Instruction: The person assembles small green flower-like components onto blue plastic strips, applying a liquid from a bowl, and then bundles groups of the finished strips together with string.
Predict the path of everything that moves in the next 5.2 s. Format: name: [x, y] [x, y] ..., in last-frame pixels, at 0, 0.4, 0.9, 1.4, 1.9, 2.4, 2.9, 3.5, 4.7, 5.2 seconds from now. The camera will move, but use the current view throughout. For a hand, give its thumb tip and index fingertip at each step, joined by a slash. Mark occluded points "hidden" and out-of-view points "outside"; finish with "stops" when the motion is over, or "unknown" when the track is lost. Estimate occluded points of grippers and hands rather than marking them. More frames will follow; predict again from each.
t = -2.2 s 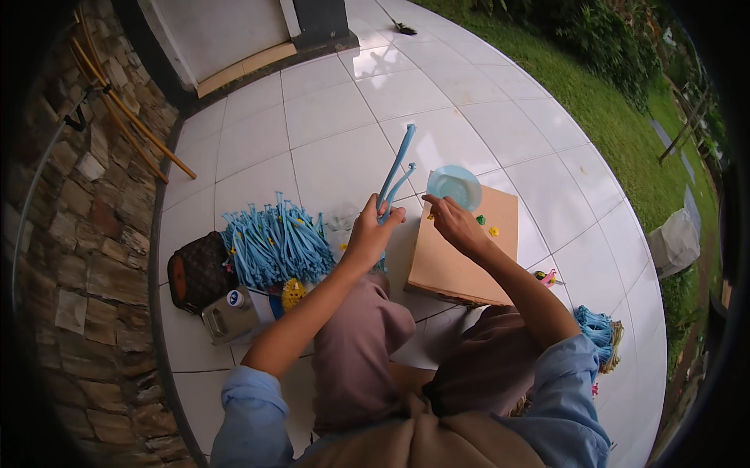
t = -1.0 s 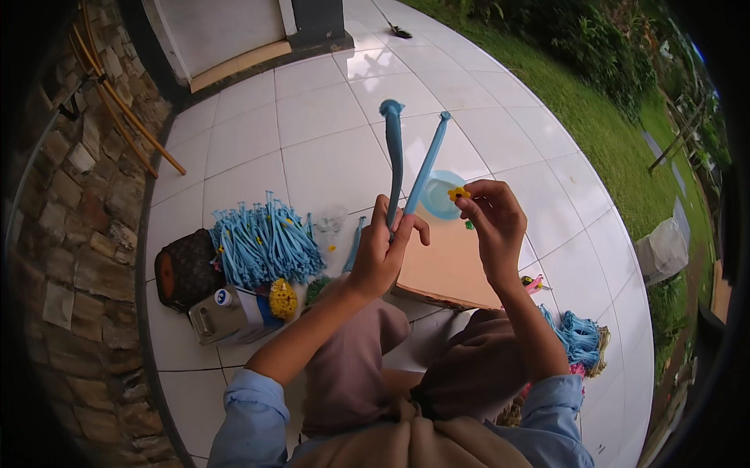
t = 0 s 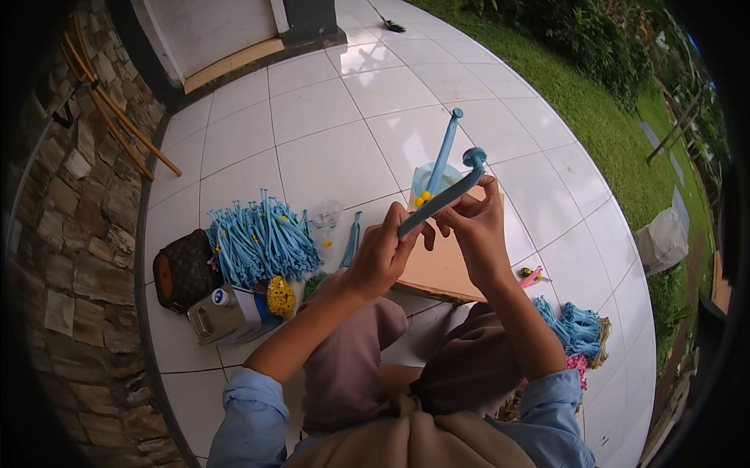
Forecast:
blue plastic strap pair: [410, 225] [416, 223] [411, 216] [392, 188] [300, 169] [294, 219] [288, 229] [288, 229] hidden hidden
yellow plastic flower: [424, 199] [425, 202] [428, 201] [407, 163] [313, 166] [306, 222] [285, 224] [285, 224] hidden hidden
blue plastic strap pair: [352, 240] [352, 240] [352, 240] [352, 240] [352, 240] [352, 240] [352, 240] [346, 225] [476, 246] [503, 227]
left hand: [416, 227]/[408, 225] [422, 224]/[412, 225] [420, 222]/[404, 224] [388, 216]/[363, 190] [278, 136]/[273, 127] [283, 228]/[283, 222] [275, 229]/[270, 220] [356, 253]/[351, 243] [436, 218]/[450, 178] [460, 218]/[451, 216]
right hand: [431, 204]/[465, 183] [428, 202]/[474, 155] [440, 183]/[474, 145] [427, 152]/[463, 120] [349, 157]/[351, 152] [290, 219]/[289, 221] [317, 215]/[318, 202] [359, 254]/[366, 247] [480, 236]/[503, 161] [516, 223]/[549, 194]

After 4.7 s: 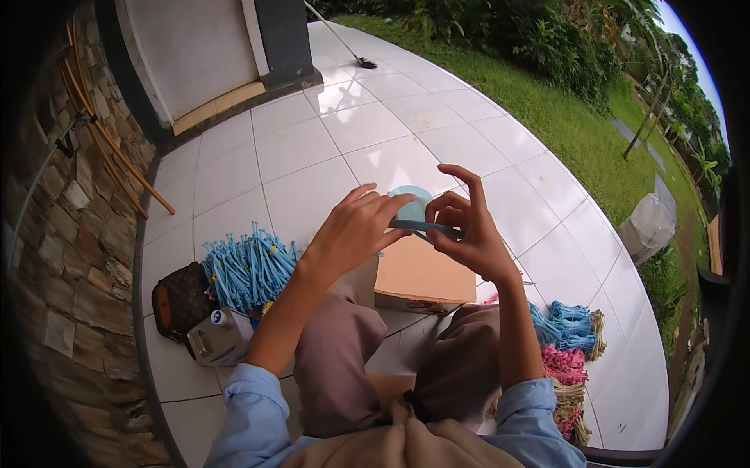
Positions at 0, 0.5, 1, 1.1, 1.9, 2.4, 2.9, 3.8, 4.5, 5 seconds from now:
blue plastic strap pair: [416, 226] [436, 222] [393, 226] [399, 224] [421, 234] [391, 224] [397, 224] [411, 234] [417, 228] [417, 230]
green plastic flower: hidden [442, 226] [442, 226] [442, 226] [442, 226] [442, 226] [444, 224] [446, 209] [439, 196] [435, 199]
left hand: [401, 225]/[407, 189] [421, 222]/[415, 224] [396, 203]/[413, 216] [401, 207]/[415, 225] [418, 230]/[414, 256] [388, 213]/[392, 236] [401, 215]/[400, 238] [437, 227]/[437, 236] [431, 223]/[431, 235] [430, 224]/[431, 236]
right hand: [437, 232]/[448, 168] [472, 221]/[505, 195] [454, 249]/[466, 224] [449, 250]/[460, 225] [492, 212]/[500, 194] [447, 236]/[447, 222] [443, 236]/[445, 212] [447, 242]/[453, 217] [452, 217]/[482, 209] [448, 218]/[479, 208]

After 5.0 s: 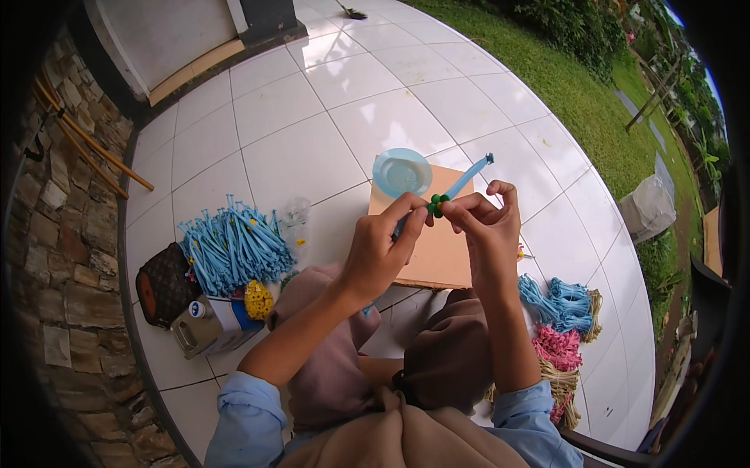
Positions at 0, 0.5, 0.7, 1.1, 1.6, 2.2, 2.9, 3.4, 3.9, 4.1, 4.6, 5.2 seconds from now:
blue plastic strap pair: [407, 220] [418, 215] [421, 216] [380, 204] [328, 170] [366, 219] [362, 227] [359, 217] [377, 219] [381, 221] [384, 225] [393, 225]
green plastic flower: [437, 205] [451, 200] [436, 195] [402, 186] [258, 119] hidden hidden hidden hidden hidden hidden hidden
yellow plastic flower: [448, 212] [448, 212] [448, 212] [448, 212] [448, 212] [448, 212] [448, 212] [449, 211] [450, 201] [450, 196] [427, 228] [434, 210]
left hand: [424, 211]/[425, 223] [422, 208]/[426, 225] [413, 210]/[428, 224] [381, 197]/[412, 183] [307, 147]/[315, 124] [363, 230]/[365, 215] [377, 228]/[349, 213] [376, 212]/[358, 214] [394, 218]/[372, 221] [404, 217]/[382, 221] [417, 225]/[387, 223] [406, 223]/[397, 212]
right hand: [448, 204]/[486, 189] [443, 196]/[488, 173] [438, 195]/[487, 167] [461, 173]/[473, 149] [344, 227]/[369, 177] [407, 210]/[422, 159] [464, 181]/[491, 148] [450, 211]/[451, 194] [445, 217]/[444, 195] [445, 207]/[450, 173] [429, 244]/[431, 207] [440, 207]/[470, 173]

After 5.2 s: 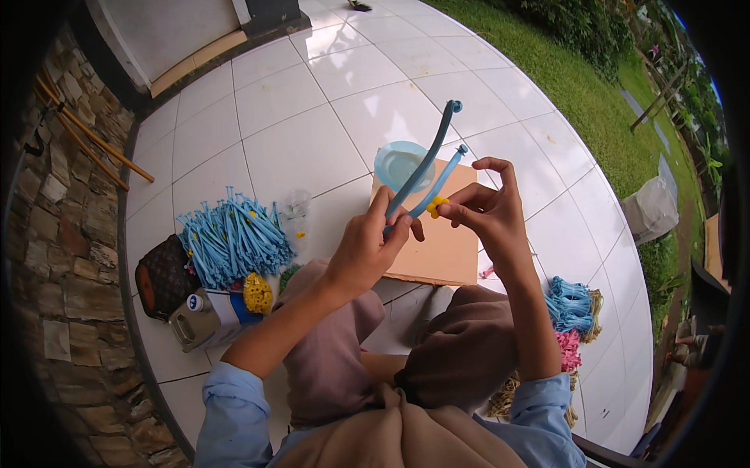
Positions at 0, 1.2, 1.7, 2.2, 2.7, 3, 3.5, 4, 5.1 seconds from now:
blue plastic strap pair: [394, 220] [388, 222] [390, 228] [385, 222] [237, 173] [225, 204] [241, 232] [243, 220] hidden
yellow plastic flower: [437, 206] [422, 215] [423, 228] [426, 213] [247, 183] [237, 207] [243, 228] hidden hidden
left hand: [408, 219]/[398, 207] [408, 225]/[404, 214] [411, 233]/[400, 222] [400, 231]/[386, 210] [241, 141]/[188, 111] [214, 180]/[197, 171] [234, 238]/[222, 230] [241, 226]/[232, 216] [527, 297]/[532, 290]
right hand: [443, 203]/[475, 168] [436, 200]/[464, 173] [417, 225]/[445, 186] [422, 196]/[448, 179] [354, 188]/[353, 173] [235, 223]/[236, 198] [244, 232]/[243, 209] [275, 230]/[266, 214] [511, 308]/[527, 295]

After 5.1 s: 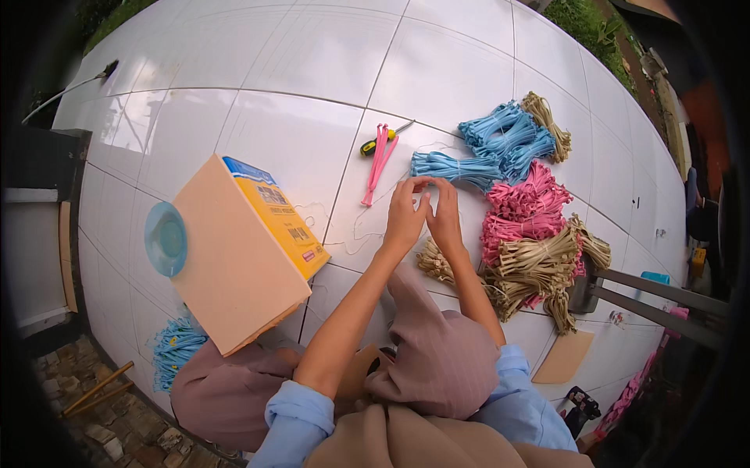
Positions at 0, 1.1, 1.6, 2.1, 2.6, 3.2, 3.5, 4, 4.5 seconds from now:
bundle of blue plastic straps: [455, 170] [388, 174] [373, 177] [378, 175] [376, 172] [387, 173] [382, 177] [376, 181] [381, 186]
white string: [457, 170] [381, 192] [370, 187] [384, 179] [388, 176] [418, 160] [380, 179] [375, 181] [390, 183]
left hand: [429, 193]/[430, 177] [388, 190]/[386, 178] [368, 193]/[357, 169] [378, 184]/[358, 161] [377, 185]/[353, 158] [384, 188]/[364, 156] [378, 185]/[360, 160] [375, 186]/[355, 163] [382, 194]/[358, 169]
right hand: [429, 205]/[435, 178] [414, 153]/[415, 131] [386, 183]/[410, 148] [388, 183]/[405, 154] [393, 178]/[413, 149] [457, 135]/[472, 145] [447, 156]/[473, 141] [392, 183]/[396, 174] [404, 182]/[407, 179]

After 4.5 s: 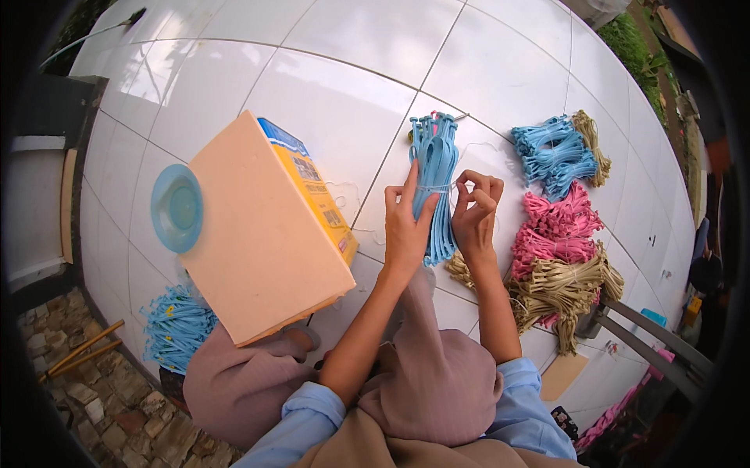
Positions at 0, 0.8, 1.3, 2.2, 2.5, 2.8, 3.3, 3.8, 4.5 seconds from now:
bundle of blue plastic straps: [435, 186] [419, 179] [391, 165] [393, 168] [393, 164] [395, 164] [387, 175] stops
white string: [450, 187] [430, 188] [420, 189] hidden hidden hidden hidden hidden hidden
blue plastic strap pair: hidden hidden hidden hidden hidden [426, 163] [469, 184] [480, 232] [280, 153]
left hand: [435, 195]/[413, 163] [421, 195]/[404, 164] [407, 194]/[410, 176] [387, 181]/[369, 155] [397, 196]/[395, 175] [403, 206]/[403, 182] [426, 212]/[421, 173] [342, 189]/[286, 81] [273, 108]/[303, 102]
right hand: [459, 186]/[467, 186] [435, 180]/[436, 178] [429, 189]/[427, 193] [530, 181]/[542, 169] [409, 191]/[417, 181] [434, 180]/[435, 177] [517, 193]/[521, 172] unknown

